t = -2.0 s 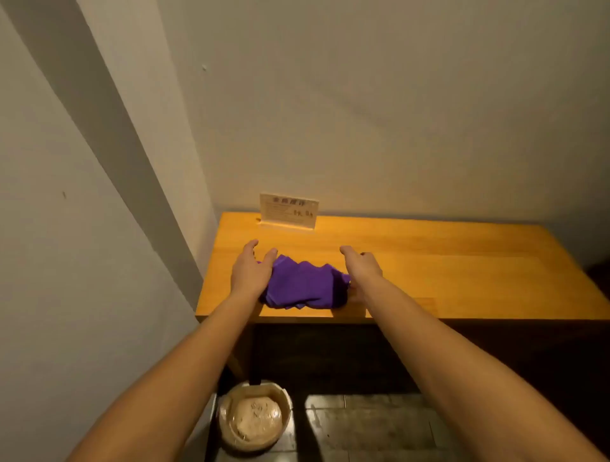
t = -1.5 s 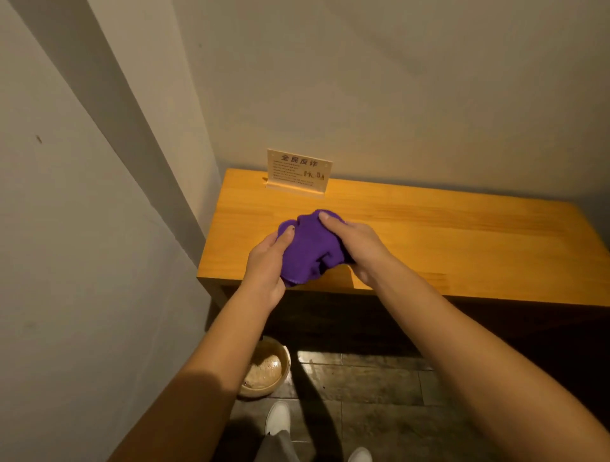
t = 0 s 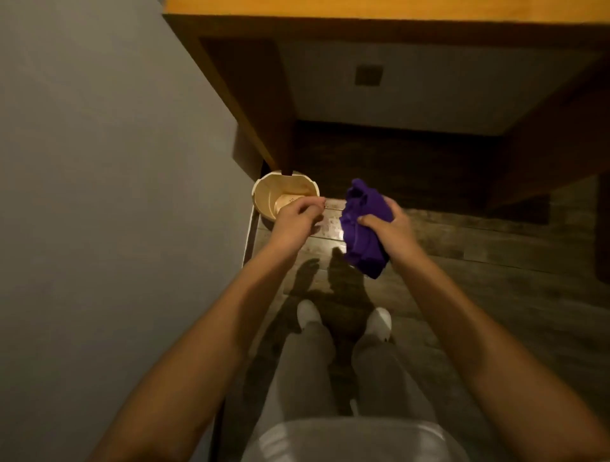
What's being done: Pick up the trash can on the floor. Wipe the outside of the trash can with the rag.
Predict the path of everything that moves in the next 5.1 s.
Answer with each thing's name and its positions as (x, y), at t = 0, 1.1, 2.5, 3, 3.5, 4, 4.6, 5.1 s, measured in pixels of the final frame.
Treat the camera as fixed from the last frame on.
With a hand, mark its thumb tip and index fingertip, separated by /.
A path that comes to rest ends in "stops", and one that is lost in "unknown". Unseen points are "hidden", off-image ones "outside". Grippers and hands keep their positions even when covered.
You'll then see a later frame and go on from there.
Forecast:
purple rag: (365, 229) (356, 191) (343, 199) (337, 204) (331, 202) (347, 198) (341, 190) (328, 201)
beige plastic trash can: (285, 198) (291, 200) (318, 214) (322, 215) (327, 212) (318, 211) (318, 213) (307, 216)
left hand: (316, 206)/(325, 202) (318, 197)/(313, 199) (303, 204)/(304, 200) (309, 204)/(316, 206) (319, 197)/(328, 199) (299, 195)/(299, 198) (309, 201)/(313, 200) (283, 201)/(290, 203)
right hand: (355, 216)/(374, 195) (353, 184)/(358, 177) (339, 198)/(342, 190) (329, 193)/(328, 186) (322, 198)/(324, 185) (344, 196)/(347, 185) (341, 187)/(346, 172) (320, 201)/(321, 188)

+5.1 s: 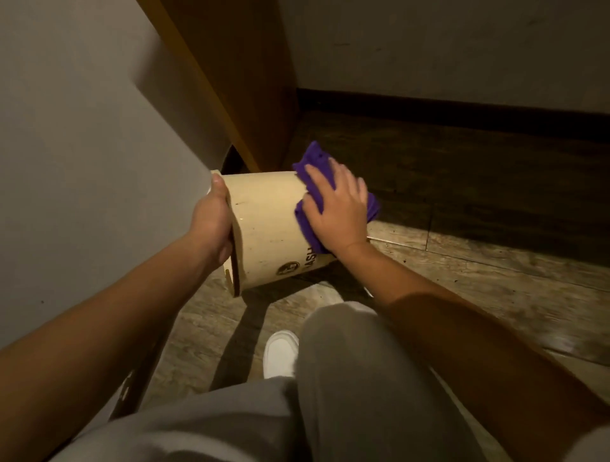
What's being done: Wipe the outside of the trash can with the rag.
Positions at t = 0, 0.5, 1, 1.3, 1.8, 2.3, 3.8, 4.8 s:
purple rag: (327, 197) (381, 213) (310, 194) (321, 224) (392, 225) (349, 191) (320, 183) (346, 194)
beige plastic trash can: (281, 229) (299, 229) (310, 227) (311, 220) (313, 237) (310, 218) (322, 215) (330, 225)
left hand: (218, 177)/(243, 191) (258, 189)/(258, 193) (267, 169)/(296, 179) (262, 160)/(296, 183) (320, 205)/(316, 207) (290, 180)/(294, 177) (311, 236)/(319, 196) (316, 237)/(304, 189)
right hand: (308, 194)/(314, 168) (386, 187)/(394, 169) (287, 189)/(289, 156) (305, 236)/(310, 201) (384, 208)/(392, 186) (346, 158)/(368, 135) (308, 204)/(319, 165) (349, 182)/(361, 153)

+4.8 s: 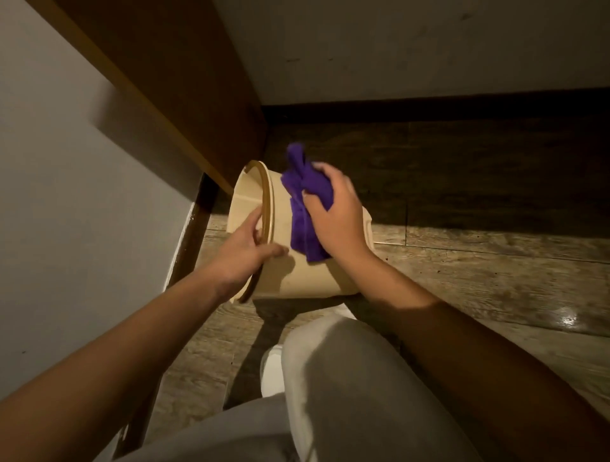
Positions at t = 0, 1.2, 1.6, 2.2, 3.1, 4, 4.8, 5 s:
purple rag: (309, 204) (375, 269) (319, 210) (356, 227) (297, 202) (393, 196) (368, 209) (394, 216)
beige plastic trash can: (297, 236) (285, 233) (285, 235) (277, 232) (306, 247) (317, 216) (295, 218) (293, 225)
left hand: (284, 250)/(269, 205) (274, 218)/(280, 204) (267, 215)/(276, 210) (240, 206)/(250, 236) (268, 222)/(281, 209) (282, 207)/(294, 198) (237, 201)/(255, 199) (224, 212)/(240, 212)
right hand: (309, 193)/(316, 164) (369, 241)/(371, 236) (315, 199)/(323, 178) (356, 201)/(364, 189) (295, 189)/(305, 158) (392, 180)/(403, 163) (368, 191)/(376, 178) (402, 192)/(404, 194)

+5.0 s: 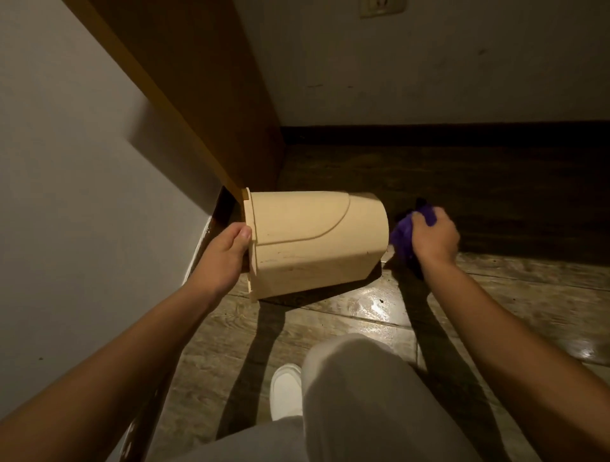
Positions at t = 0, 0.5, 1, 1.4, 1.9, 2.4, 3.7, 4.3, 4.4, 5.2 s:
purple rag: (411, 236) (408, 225) (370, 230) (341, 210) (318, 222) (409, 239) (360, 231) (358, 244) (374, 250) (372, 251)
beige plastic trash can: (315, 242) (326, 234) (313, 262) (313, 256) (322, 266) (321, 262) (301, 265) (304, 263) (307, 261) (309, 263)
left hand: (248, 226)/(263, 226) (262, 218)/(275, 229) (255, 213)/(276, 223) (283, 225)/(288, 208) (278, 226)/(280, 211) (305, 240)/(295, 217) (294, 281)/(289, 251) (279, 288)/(280, 251) (279, 285)/(281, 250) (276, 260)/(278, 234)
right hand: (420, 214)/(422, 215) (401, 218)/(414, 204) (364, 216)/(378, 192) (341, 202)/(355, 168) (311, 235)/(322, 203) (408, 228)/(427, 214) (359, 219)/(372, 194) (351, 249)/(358, 228) (369, 243)/(380, 223) (369, 242)/(377, 225)

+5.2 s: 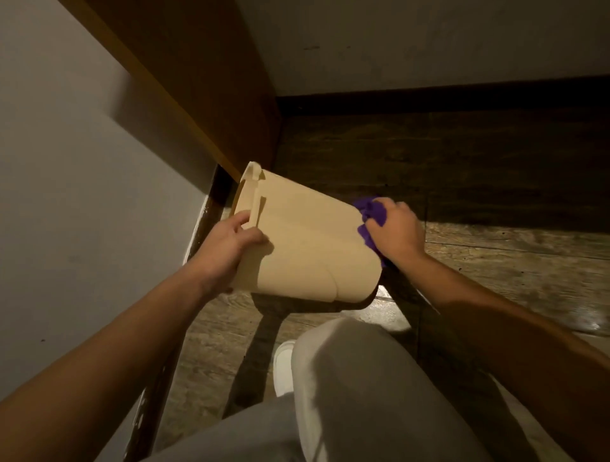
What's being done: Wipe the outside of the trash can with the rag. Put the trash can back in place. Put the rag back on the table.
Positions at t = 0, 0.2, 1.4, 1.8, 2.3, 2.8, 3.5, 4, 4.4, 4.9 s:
purple rag: (373, 227) (378, 212) (330, 211) (403, 246) (372, 236) (378, 238) (229, 3) hidden hidden hidden
beige plastic trash can: (305, 240) (306, 233) (295, 243) (293, 244) (283, 221) (253, 227) (150, 131) stops
left hand: (269, 238)/(271, 211) (280, 243)/(282, 225) (233, 209)/(232, 203) (233, 212)/(232, 212) (281, 226)/(276, 196) (320, 246)/(310, 213) outside unknown
right hand: (370, 217)/(378, 199) (376, 196)/(387, 175) (325, 243)/(332, 208) (397, 230)/(413, 215) (350, 210)/(356, 186) (361, 220)/(379, 186) outside/(339, 49) unknown

